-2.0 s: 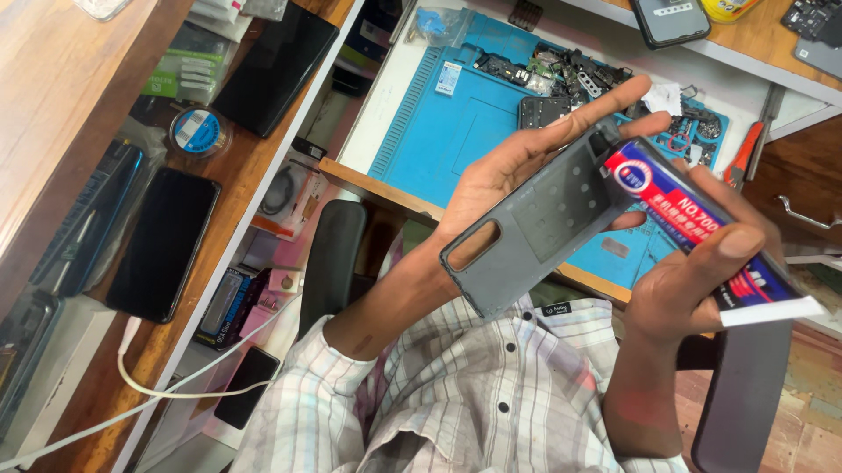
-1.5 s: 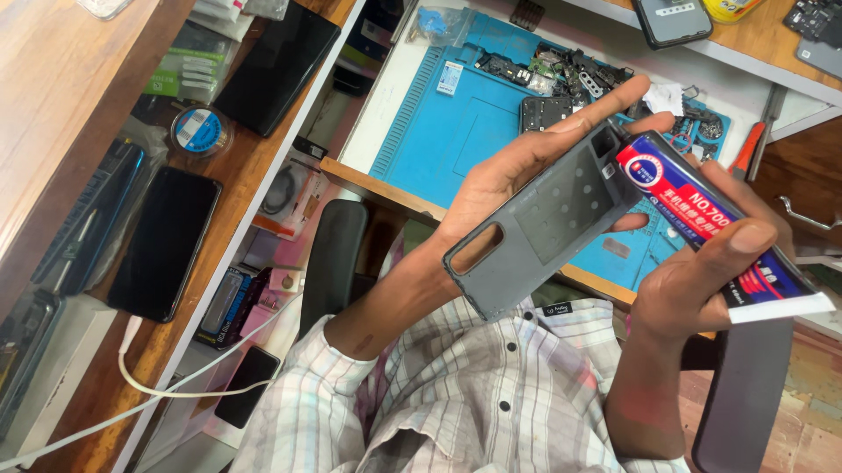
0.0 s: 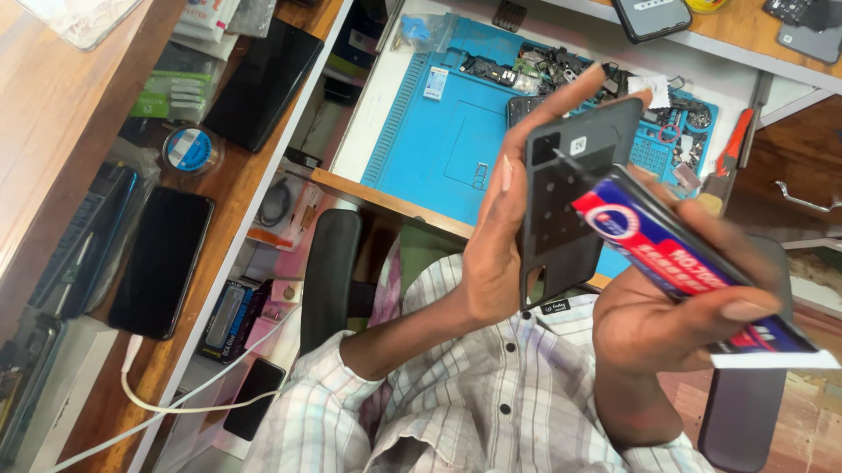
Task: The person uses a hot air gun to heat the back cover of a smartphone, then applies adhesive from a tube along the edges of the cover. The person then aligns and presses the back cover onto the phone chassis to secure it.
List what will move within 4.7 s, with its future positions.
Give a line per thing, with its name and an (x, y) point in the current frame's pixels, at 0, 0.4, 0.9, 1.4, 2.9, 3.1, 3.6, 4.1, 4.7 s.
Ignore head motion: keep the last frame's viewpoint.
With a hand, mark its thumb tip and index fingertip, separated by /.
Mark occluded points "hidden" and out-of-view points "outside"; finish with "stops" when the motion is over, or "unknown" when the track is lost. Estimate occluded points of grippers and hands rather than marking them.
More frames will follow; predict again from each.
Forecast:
dark gray phone back cover: (572, 200) (571, 210) (569, 210) (569, 212) (560, 211) stops
red and blue adhesive tube: (687, 269) (660, 263) (659, 263) (659, 267) (663, 258) (680, 253) (672, 251) (678, 249) (689, 238)
left hand: (501, 164)/(574, 107) (508, 160)/(582, 126) (507, 161)/(581, 124) (510, 163)/(584, 126) (497, 176)/(580, 103) (495, 174)/(575, 103) (494, 175)/(572, 100) (490, 179)/(574, 98) (492, 173)/(569, 99)
right hand: (764, 307)/(709, 223) (711, 286)/(678, 214) (712, 292)/(678, 213) (702, 298)/(682, 220) (718, 277)/(685, 214) (729, 269)/(690, 215) (727, 267)/(685, 212) (734, 261)/(685, 214) (739, 257)/(703, 201)

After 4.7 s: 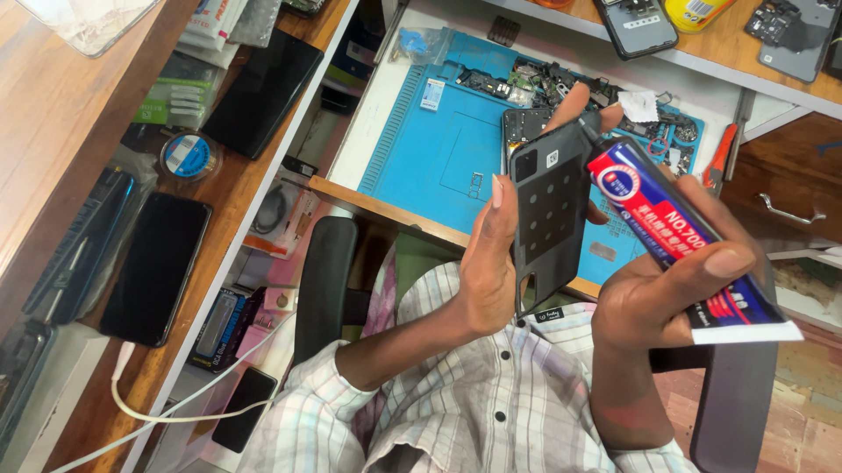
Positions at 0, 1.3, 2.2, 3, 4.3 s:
dark gray phone back cover: (551, 213) (549, 214) (588, 193) (610, 250) (552, 205)
red and blue adhesive tube: (682, 242) (680, 235) (723, 164) (794, 192) (590, 308)
left hand: (491, 178)/(565, 107) (488, 172)/(561, 120) (555, 258)/(495, 99) (563, 166)/(660, 191) (532, 161)/(613, 129)
right hand: (730, 260)/(695, 206) (730, 241)/(690, 197) (769, 200)/(718, 157) (823, 221)/(760, 183) (615, 325)/(587, 262)

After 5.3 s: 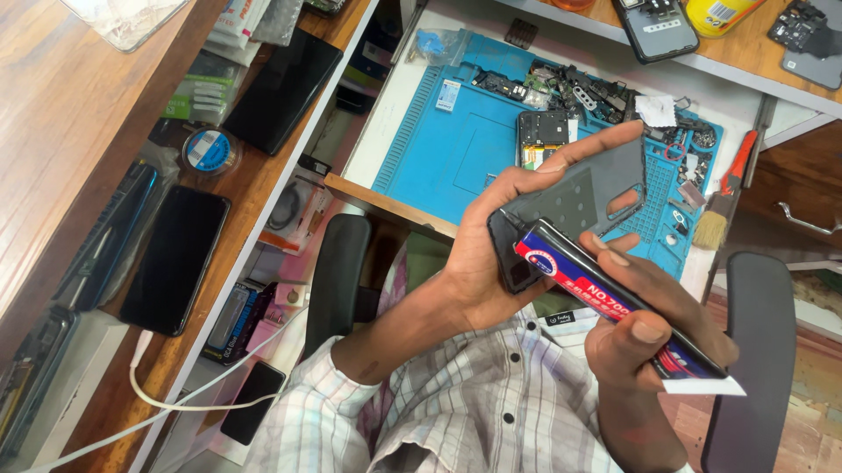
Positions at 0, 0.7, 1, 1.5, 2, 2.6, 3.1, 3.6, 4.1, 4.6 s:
dark gray phone back cover: (567, 210) (558, 205) (558, 206) (557, 205) (551, 206) stops
red and blue adhesive tube: (618, 305) (607, 305) (611, 304) (607, 306) (613, 301) (626, 288) (631, 284) (621, 295) (634, 287) (635, 288)
left hand: (549, 170)/(626, 135) (532, 153)/(613, 122) (533, 154)/(616, 121) (533, 158)/(612, 123) (526, 155)/(600, 123) (524, 153)/(596, 127) (523, 148)/(597, 126) (521, 152)/(595, 123) (521, 153)/(597, 125) (523, 151)/(603, 123)
right hand: (649, 319)/(624, 255) (639, 315)/(610, 262) (642, 315)/(610, 266) (646, 317)/(610, 263) (651, 307)/(617, 262) (658, 294)/(620, 258) (663, 287)/(625, 254) (659, 300)/(623, 260) (675, 283)/(636, 248) (672, 287)/(635, 250)

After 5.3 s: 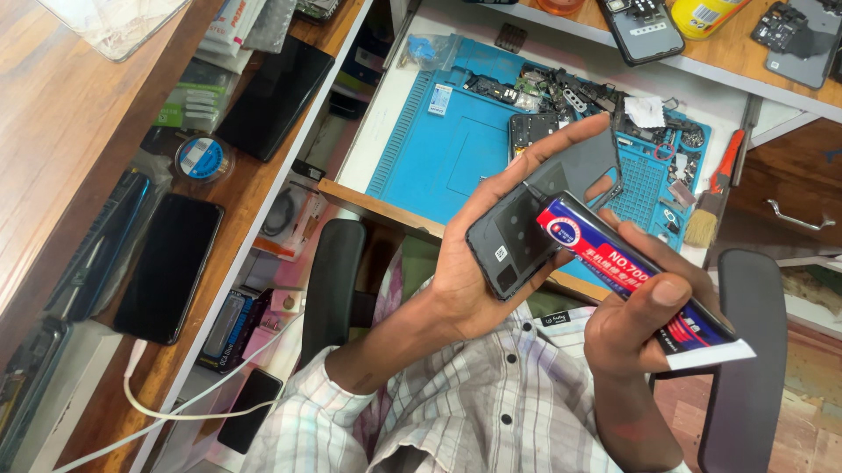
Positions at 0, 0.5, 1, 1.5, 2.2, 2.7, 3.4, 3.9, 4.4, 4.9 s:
red and blue adhesive tube: (637, 277) (643, 275) (651, 271) (657, 269) (667, 264) (676, 259) (682, 254) (688, 249) (699, 245) (701, 245)
left hand: (515, 149)/(589, 129) (515, 152)/(588, 132) (511, 167)/(581, 133) (515, 166)/(578, 120) (519, 164)/(584, 123) (517, 172)/(580, 137) (508, 184)/(572, 137) (514, 178)/(578, 127) (520, 174)/(584, 129) (520, 174)/(588, 123)
right hand: (676, 272)/(644, 242) (684, 275)/(652, 241) (692, 270)/(658, 238) (700, 271)/(661, 236) (702, 269)/(669, 234) (714, 262)/(678, 229) (719, 261)/(683, 224) (724, 255)/(683, 224) (738, 253)/(696, 219) (740, 248)/(701, 217)

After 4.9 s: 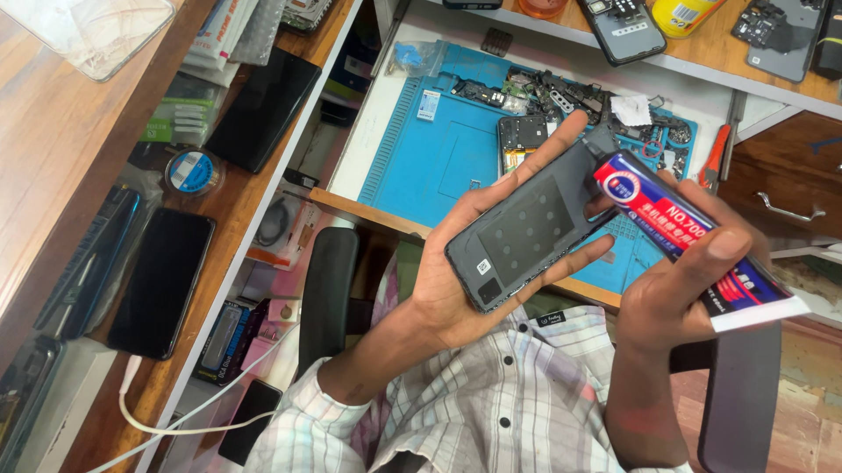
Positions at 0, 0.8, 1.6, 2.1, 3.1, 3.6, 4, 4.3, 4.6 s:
dark gray phone back cover: (534, 218) (540, 221) (545, 223) (544, 223) (565, 252) (521, 175) (455, 133) (470, 126) (503, 139)
red and blue adhesive tube: (691, 239) (699, 233) (718, 236) (700, 247) (726, 236) (634, 241) (547, 194) (548, 192) (552, 211)
small black tube cap: hidden hidden hidden hidden hidden hidden hidden (616, 196) (620, 180)
left hand: (506, 175)/(573, 121) (510, 178)/(573, 128) (517, 184)/(583, 133) (518, 181)/(587, 128) (529, 213)/(586, 134) (616, 285)/(605, 197) (569, 219)/(532, 175) (572, 208)/(538, 163) (581, 227)/(551, 180)
right hand: (728, 242)/(691, 212) (733, 236)/(704, 201) (759, 232)/(723, 200) (745, 248)/(707, 215) (778, 240)/(730, 215) (712, 224)/(646, 226) (576, 205)/(583, 174) (624, 212)/(610, 185) (621, 175)/(627, 155)

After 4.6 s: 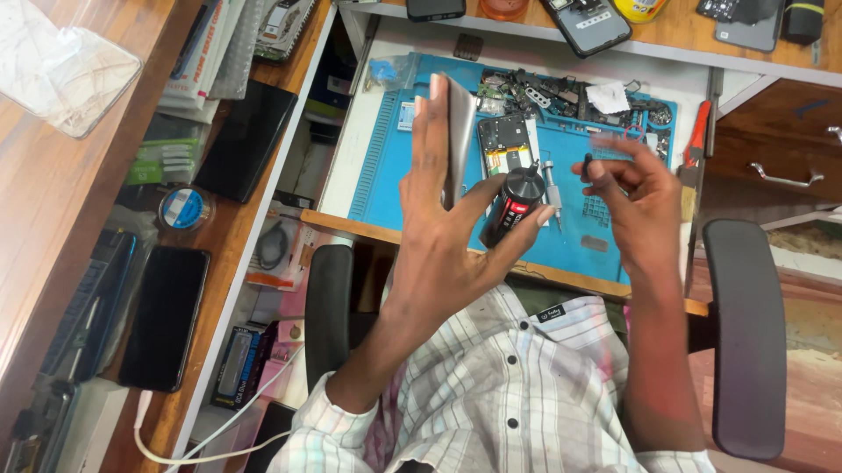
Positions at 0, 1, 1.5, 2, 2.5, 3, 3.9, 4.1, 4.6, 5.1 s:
dark gray phone back cover: (458, 142) (495, 146) (497, 149) (495, 152) (503, 155) (520, 160) (477, 184) (484, 194) (530, 198) (602, 161)
red and blue adhesive tube: (513, 208) (524, 228) (523, 229) (522, 229) (529, 231) (580, 240) (605, 195) (605, 195) (605, 195) hidden
small black tube cap: (587, 168) (582, 157) (582, 157) (578, 164) (562, 201) (601, 229) (579, 145) (579, 145) hidden hidden
left hand: (543, 220)/(509, 177) (552, 238)/(521, 214) (549, 239)/(521, 212) (552, 238)/(523, 205) (558, 243)/(532, 209) (573, 275)/(579, 206) (453, 179)/(392, 117) (462, 211)/(408, 153) (421, 200)/(411, 149) (499, 126)/(481, 109)
right hand: (586, 164)/(591, 143) (588, 159)/(585, 138) (592, 157)/(586, 140) (583, 165)/(579, 149) (560, 217)/(555, 183) (561, 266)/(556, 236) (557, 196)/(519, 190) (550, 210)/(504, 197) (567, 228)/(504, 204) (636, 192)/(586, 159)

